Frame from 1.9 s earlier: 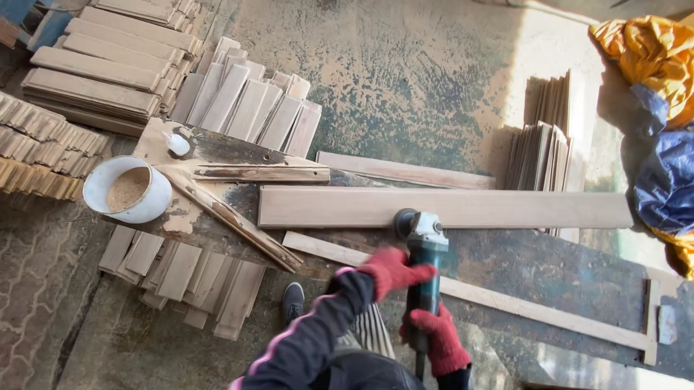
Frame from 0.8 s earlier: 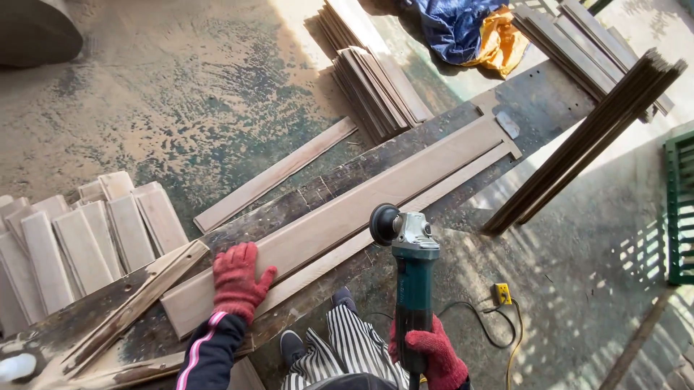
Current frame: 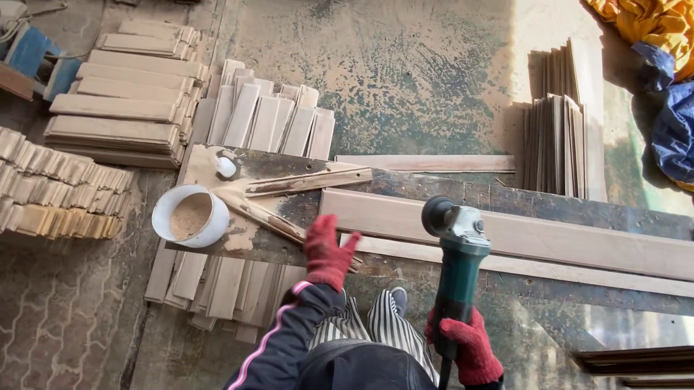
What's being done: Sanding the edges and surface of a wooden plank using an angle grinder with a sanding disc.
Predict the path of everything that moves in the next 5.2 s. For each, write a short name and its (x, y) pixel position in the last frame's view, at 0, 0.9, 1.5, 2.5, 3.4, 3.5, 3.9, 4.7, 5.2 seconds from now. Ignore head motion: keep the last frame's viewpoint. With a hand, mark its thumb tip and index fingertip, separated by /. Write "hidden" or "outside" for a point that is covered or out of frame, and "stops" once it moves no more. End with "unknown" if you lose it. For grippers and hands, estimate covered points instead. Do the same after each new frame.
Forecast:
teal angle grinder: (459, 271) (483, 258) (438, 251) (434, 255) (449, 253) (434, 251) (387, 245) (432, 249) (378, 244)
left hand: (360, 234)/(334, 216) (503, 278)/(492, 264) (455, 268)/(449, 259) (450, 273)/(444, 262) (465, 270)/(456, 260) (451, 267)/(444, 257) (403, 257)/(400, 251) (448, 264)/(440, 256) (392, 258)/(392, 252)
right hand: (445, 325)/(438, 312) (478, 308)/(475, 297) (438, 297)/(436, 283) (430, 302)/(430, 287) (440, 295)/(439, 286) (428, 293)/(428, 285) (391, 291)/(389, 280) (424, 292)/(425, 284) (379, 294)/(380, 273)

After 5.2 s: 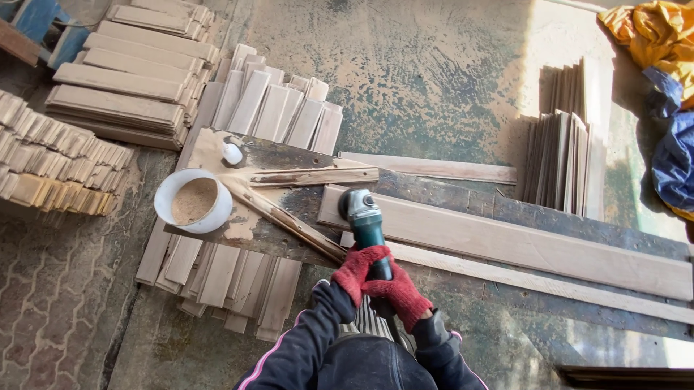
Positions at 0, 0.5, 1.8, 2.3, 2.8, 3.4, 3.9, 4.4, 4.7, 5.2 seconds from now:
teal angle grinder: (370, 238) (427, 245) (398, 254) (435, 258) (510, 340) (504, 312) (459, 276) (443, 265) (454, 267) (438, 261)
long wide wooden plank: (500, 241) (500, 241) (500, 241) (462, 198) (463, 218) (490, 237) (508, 248) stops
left hand: (383, 253)/(384, 247) (442, 258)/(429, 250) (415, 270)/(410, 260) (395, 189)/(386, 166) (425, 223)/(414, 189) (410, 213)/(399, 184) (322, 219)/(314, 215) (465, 287)/(454, 277) (473, 291)/(463, 279) (455, 284)/(445, 269)
right hand: (367, 288)/(370, 267) (414, 285)/(424, 276) (399, 304)/(399, 291) (422, 312)/(420, 289) (474, 375)/(480, 352) (471, 358)/(473, 334) (445, 327)/(441, 308) (433, 317)/(434, 300) (439, 316)/(440, 300) (427, 309)/(427, 290)

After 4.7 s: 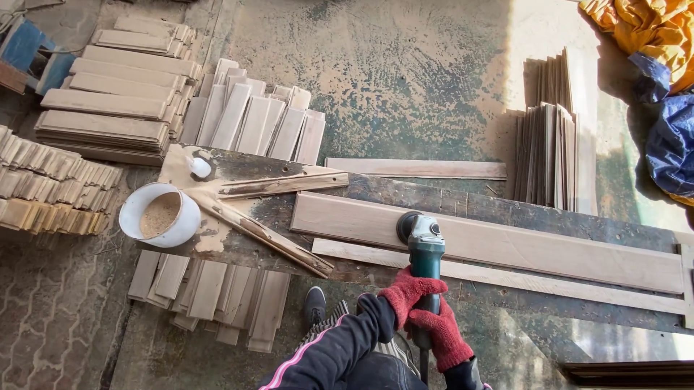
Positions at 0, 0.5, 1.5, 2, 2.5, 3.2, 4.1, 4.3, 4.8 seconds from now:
teal angle grinder: (425, 265) (410, 260) (352, 245) (338, 243) (383, 248) (400, 261) (372, 261) (414, 270) (431, 274)
left hand: (441, 288)/(434, 277) (425, 283)/(418, 269) (369, 262)/(366, 252) (355, 261)/(353, 253) (399, 266)/(395, 258) (415, 282)/(411, 271) (386, 281)/(382, 270) (428, 291)/(421, 279) (445, 297)/(437, 282)
right hand: (414, 317)/(416, 301) (400, 310)/(402, 291) (349, 294)/(352, 280) (340, 294)/(342, 276) (379, 296)/(380, 281) (392, 306)/(395, 290) (368, 309)/(371, 295) (403, 315)/(405, 302) (418, 320)/(420, 306)

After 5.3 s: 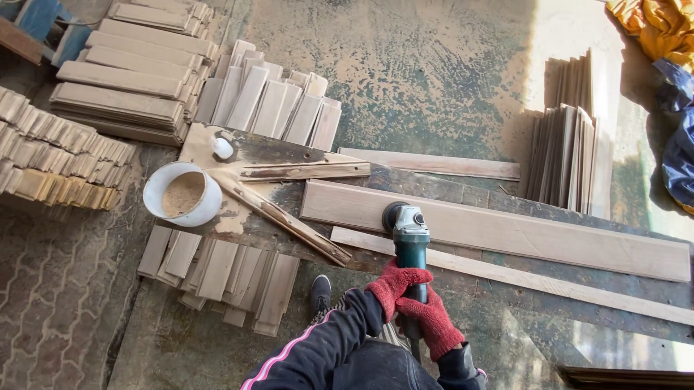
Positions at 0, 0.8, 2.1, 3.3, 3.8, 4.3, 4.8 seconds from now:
teal angle grinder: (411, 257) (351, 238) (443, 246) (331, 239) (397, 237) (356, 227) (393, 232)
left hand: (425, 278)/(417, 264) (367, 256)/(366, 250) (459, 266)/(450, 254) (347, 255)/(348, 249) (411, 254)/(407, 244) (373, 242)/(371, 237) (408, 248)/(402, 240)
right hand: (401, 302)/(403, 288) (354, 288)/(356, 270) (434, 286)/(432, 279) (335, 286)/(339, 269) (392, 279)/(392, 275) (357, 273)/(360, 261) (390, 278)/(391, 265)

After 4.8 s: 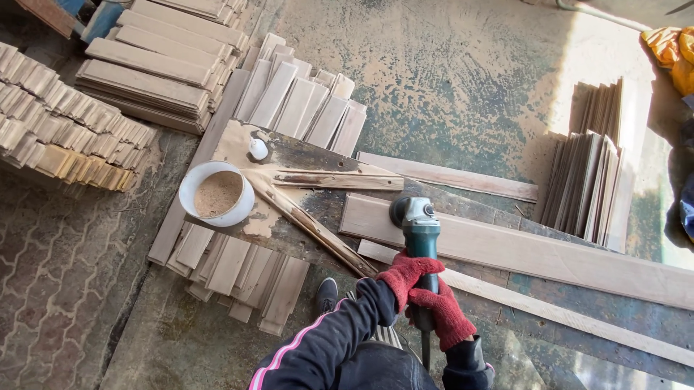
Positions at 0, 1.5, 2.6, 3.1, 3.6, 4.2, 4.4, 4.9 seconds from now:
teal angle grinder: (421, 248) (392, 254) (580, 368) (557, 338) (453, 291) (485, 295) (528, 306) (589, 312)
left hand: (437, 267)/(428, 256) (405, 276)/(405, 268) (492, 252)/(488, 227) (307, 227)/(288, 211) (371, 203)/(354, 183) (373, 199)/(355, 178) (373, 200)/(355, 177) (367, 198)/(348, 178)
right hand: (414, 295)/(414, 281) (388, 297)/(387, 270) (554, 387)/(554, 355) (542, 363)/(534, 330) (436, 322)/(441, 294) (470, 321)/(472, 297) (514, 325)/(513, 306) (570, 322)/(573, 309)

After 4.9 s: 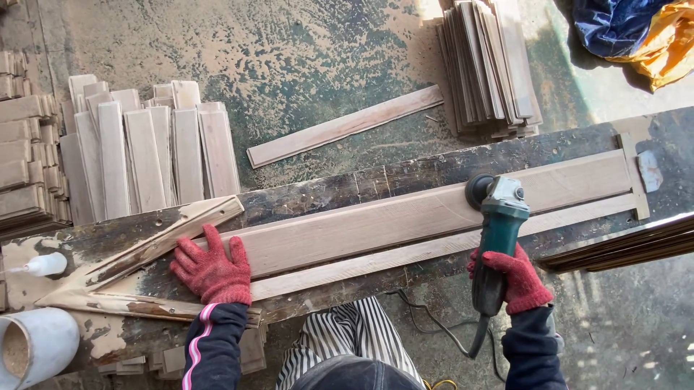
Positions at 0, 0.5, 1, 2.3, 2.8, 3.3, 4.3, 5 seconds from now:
teal angle grinder: (498, 236) (381, 271) (424, 259) (402, 263) (452, 248) (406, 261) (414, 282) (482, 241)
right hand: (482, 258)/(486, 238) (374, 312)/(373, 266) (420, 293)/(416, 257) (398, 302)/(395, 265) (441, 276)/(442, 247) (400, 298)/(397, 259) (408, 325)/(406, 285) (464, 270)/(472, 251)

